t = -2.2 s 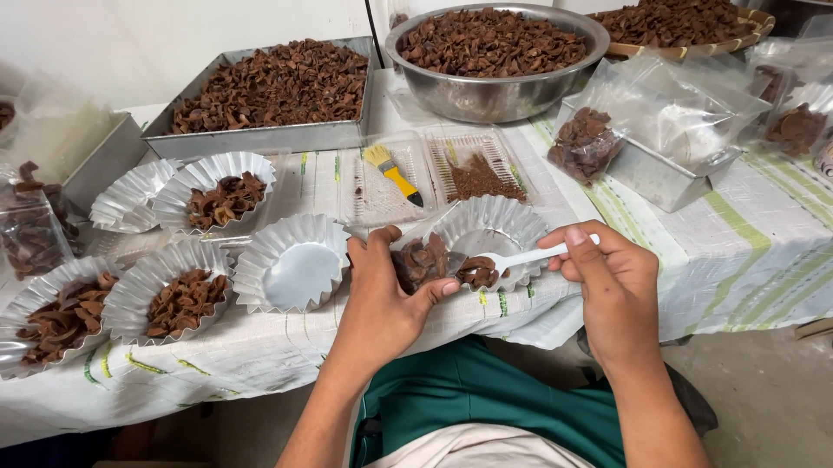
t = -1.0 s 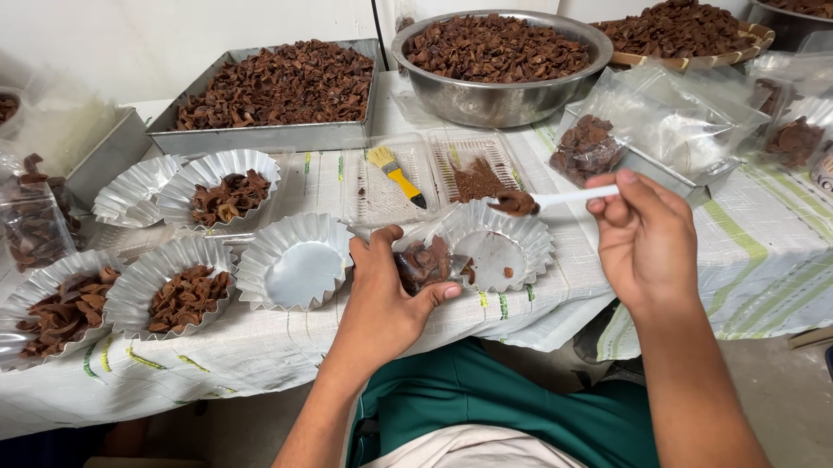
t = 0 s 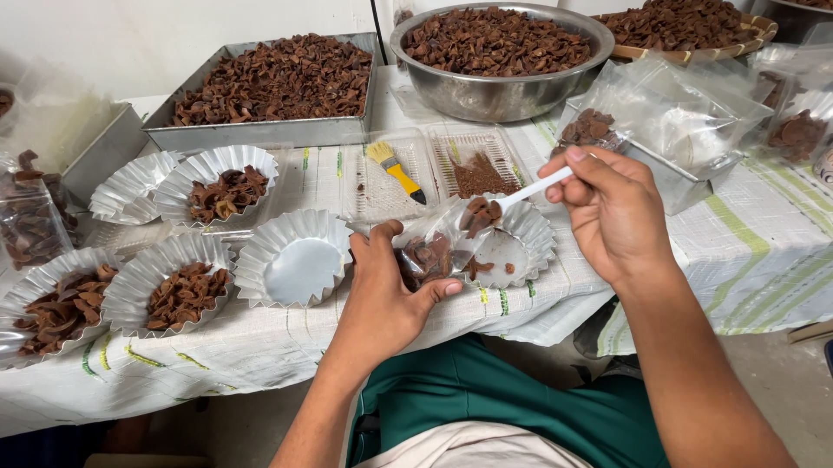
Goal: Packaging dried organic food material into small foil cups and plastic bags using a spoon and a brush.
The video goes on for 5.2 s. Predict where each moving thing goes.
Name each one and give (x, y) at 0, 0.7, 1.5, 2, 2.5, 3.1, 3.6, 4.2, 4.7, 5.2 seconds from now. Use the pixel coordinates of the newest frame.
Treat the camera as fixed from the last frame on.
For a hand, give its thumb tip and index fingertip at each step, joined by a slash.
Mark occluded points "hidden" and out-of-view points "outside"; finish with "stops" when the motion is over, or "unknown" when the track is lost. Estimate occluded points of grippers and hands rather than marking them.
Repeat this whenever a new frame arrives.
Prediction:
white plastic spoon: (521, 194) (480, 196) (566, 173) (544, 181) (578, 147) (492, 165) (482, 134) (509, 162) (592, 191) (509, 215)
clear plastic bag of dried pieces: (433, 248) (429, 247) (429, 238) (429, 243) (427, 242) (417, 238) (438, 224) (426, 218) (427, 241) (433, 238)
left hand: (463, 285)/(399, 226) (459, 279)/(402, 245) (442, 259)/(395, 221) (402, 229)/(410, 233) (394, 226)/(402, 232) (380, 222)/(389, 229) (469, 262)/(391, 196) (463, 248)/(401, 213) (453, 275)/(398, 250) (461, 276)/(399, 240)
right hand: (572, 152)/(549, 164) (533, 178)/(503, 182) (645, 149)/(609, 157) (615, 151)/(585, 160) (689, 113)/(656, 134) (438, 197)/(458, 195) (445, 165)/(444, 178) (483, 199)/(478, 208) (634, 126)/(602, 163) (543, 202)/(510, 211)

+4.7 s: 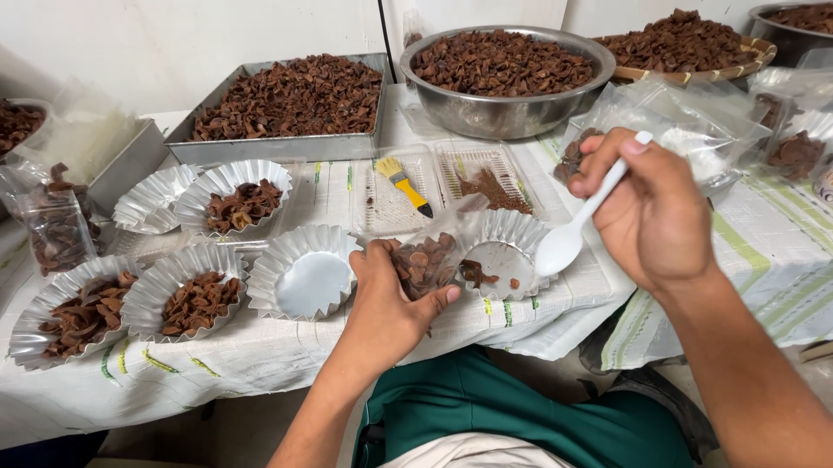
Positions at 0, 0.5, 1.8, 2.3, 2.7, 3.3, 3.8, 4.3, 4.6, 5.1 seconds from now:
white plastic spoon: (590, 208) (511, 230) (534, 267) (530, 268) (540, 245) (546, 260) (529, 267) (553, 241) (546, 239) (579, 199)
clear plastic bag of dried pieces: (432, 254) (438, 251) (439, 257) (433, 253) (438, 262) (446, 264) (442, 256) (430, 264) stops
left hand: (457, 287)/(404, 262) (465, 288)/(405, 253) (464, 290)/(410, 265) (458, 282)/(402, 260) (464, 291)/(409, 268) (471, 294)/(421, 271) (467, 286)/(415, 260) (462, 289)/(407, 267) (466, 295)/(396, 251) (466, 291)/(412, 278)
right hand: (628, 148)/(598, 181) (543, 218)/(512, 226) (570, 252)/(548, 254) (575, 248)/(547, 252) (585, 221)/(560, 228) (579, 233)/(558, 244) (572, 251)/(541, 255) (610, 230)/(586, 227) (600, 225)/(592, 240) (632, 180)/(607, 181)

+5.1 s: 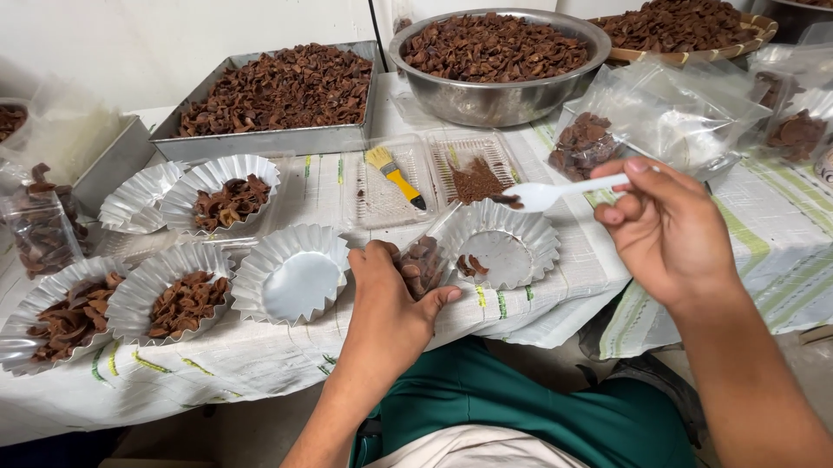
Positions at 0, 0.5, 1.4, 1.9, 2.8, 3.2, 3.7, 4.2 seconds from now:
white plastic spoon: (573, 187) (535, 185) (511, 244) (529, 238) (536, 257) (556, 233) (524, 182) (530, 188)
left hand: (459, 285)/(404, 273) (457, 284)/(399, 273) (458, 281)/(405, 256) (467, 279)/(410, 267) (463, 279)/(408, 271) stops
right hand: (627, 167)/(601, 168) (587, 148)/(564, 157) (539, 238)/(511, 240) (568, 224)/(546, 223) (585, 237)/(561, 241) (607, 219)/(582, 216) (578, 150)/(558, 160) (578, 149)/(564, 165)

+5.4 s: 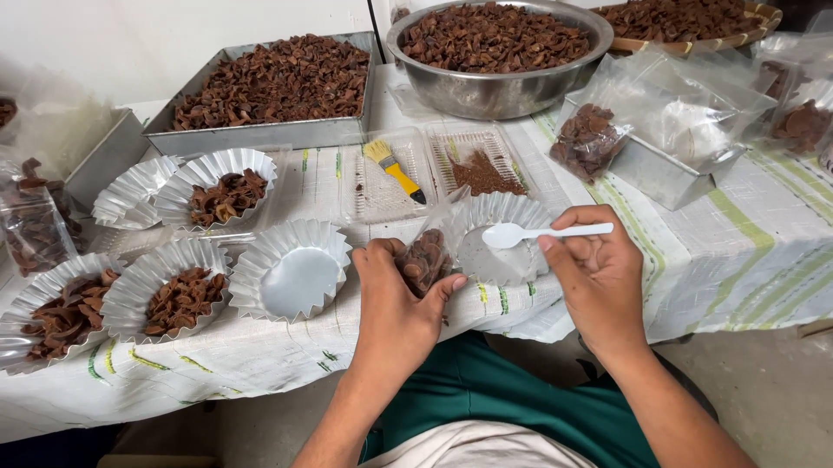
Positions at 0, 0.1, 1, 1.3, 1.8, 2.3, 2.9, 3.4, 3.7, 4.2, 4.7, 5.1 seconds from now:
white plastic spoon: (540, 234) (539, 242) (541, 230) (619, 201) (522, 329) (534, 319) (593, 296) (688, 199) (698, 188) (721, 263) (778, 260) outside
clear plastic bag of dried pieces: (431, 251) (427, 249) (419, 246) (398, 234) (450, 242) (492, 253) (496, 262) (622, 181) (650, 157) (647, 167) (647, 169) (658, 168)
left hand: (460, 283)/(406, 259) (456, 281)/(404, 259) (450, 277)/(393, 251) (440, 265)/(387, 241) (488, 287)/(431, 278) (478, 285)/(479, 258) (487, 305)/(494, 276) (456, 269)/(449, 239) (437, 261)/(432, 248) (445, 260)/(438, 248) (450, 248)/(441, 232) (449, 252)/(440, 234)
right hand: (544, 242)/(555, 229) (539, 245)/(553, 238) (574, 192)/(531, 208) (723, 145)/(651, 167) (471, 324)/(466, 234) (551, 250)/(488, 205) (514, 310)/(487, 243) (611, 203)/(612, 175) (635, 169)/(647, 147) (644, 171)/(683, 156) (638, 175)/(696, 141) (780, 242)/outside

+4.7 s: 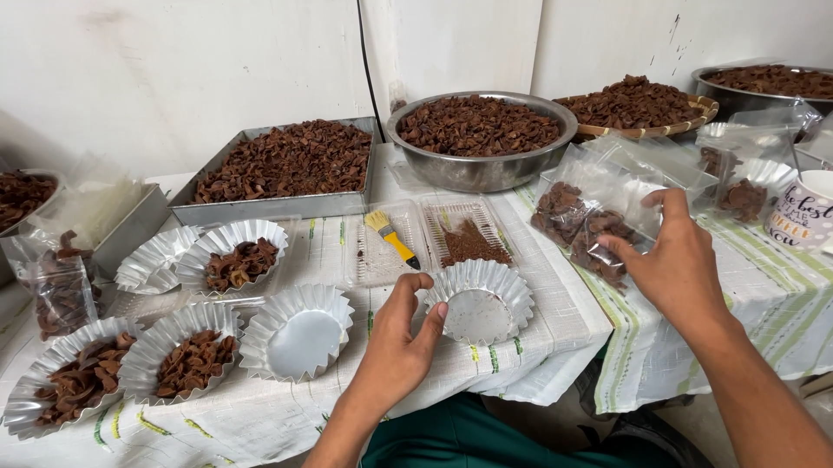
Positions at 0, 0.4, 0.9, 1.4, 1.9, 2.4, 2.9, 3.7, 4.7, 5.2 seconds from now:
white plastic spoon: (709, 313) (748, 309) (534, 376) (445, 286) (381, 271) (378, 247) stops
fluted foil cup: (478, 303) (478, 303) (478, 303) (478, 303) (478, 303) (478, 303) (479, 301) (463, 235) (463, 204) (469, 209)
yellow-handled brush: (392, 239) (392, 239) (392, 239) (392, 239) (392, 239) (381, 227) (416, 175) (601, 249) (500, 207) (502, 213)
left hand: (443, 306)/(435, 292) (442, 309)/(434, 293) (517, 403)/(504, 405) (396, 337)/(398, 319) (415, 348)/(425, 344) (429, 307)/(424, 311) (436, 289)/(430, 300) (418, 235)/(416, 231) (424, 212)/(436, 212) (425, 210)/(436, 216)
right hand: (601, 241)/(644, 213) (716, 297)/(759, 239) (560, 349)/(533, 346) (456, 292)/(450, 289) (380, 285)/(383, 280) (401, 244)/(397, 237) (440, 189)/(438, 184) (632, 295)/(638, 281) (516, 229)/(510, 213) (507, 246)/(500, 227)

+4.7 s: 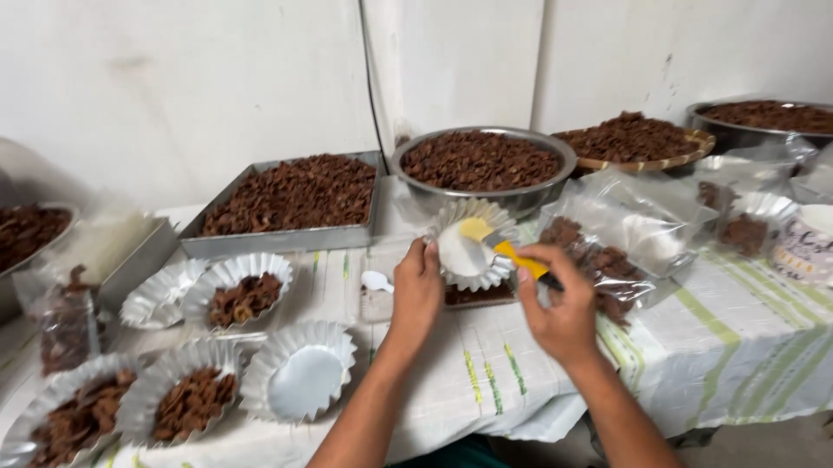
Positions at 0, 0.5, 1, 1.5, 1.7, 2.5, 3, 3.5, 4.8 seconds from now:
fluted foil cup: (471, 243) (472, 248) (478, 247) (470, 244) (470, 237) (476, 241) (470, 238) (473, 239) (459, 229)
yellow-handled brush: (508, 250) (517, 256) (500, 259) (505, 239) (485, 266) (507, 247) (513, 244) (494, 275) (496, 261)
left hand: (431, 247)/(442, 246) (433, 244)/(442, 250) (436, 246)/(444, 241) (440, 251)/(439, 235) (431, 247)/(432, 231) (436, 250)/(440, 231) (434, 254)/(430, 228) (430, 253)/(429, 225) (433, 257)/(432, 218)
right hand: (522, 266)/(517, 249) (514, 283)/(507, 263) (498, 287)/(481, 264) (504, 253)/(493, 238) (494, 275)/(474, 268) (506, 266)/(487, 237) (511, 263)/(495, 239) (496, 280)/(476, 269) (498, 261)/(490, 248)

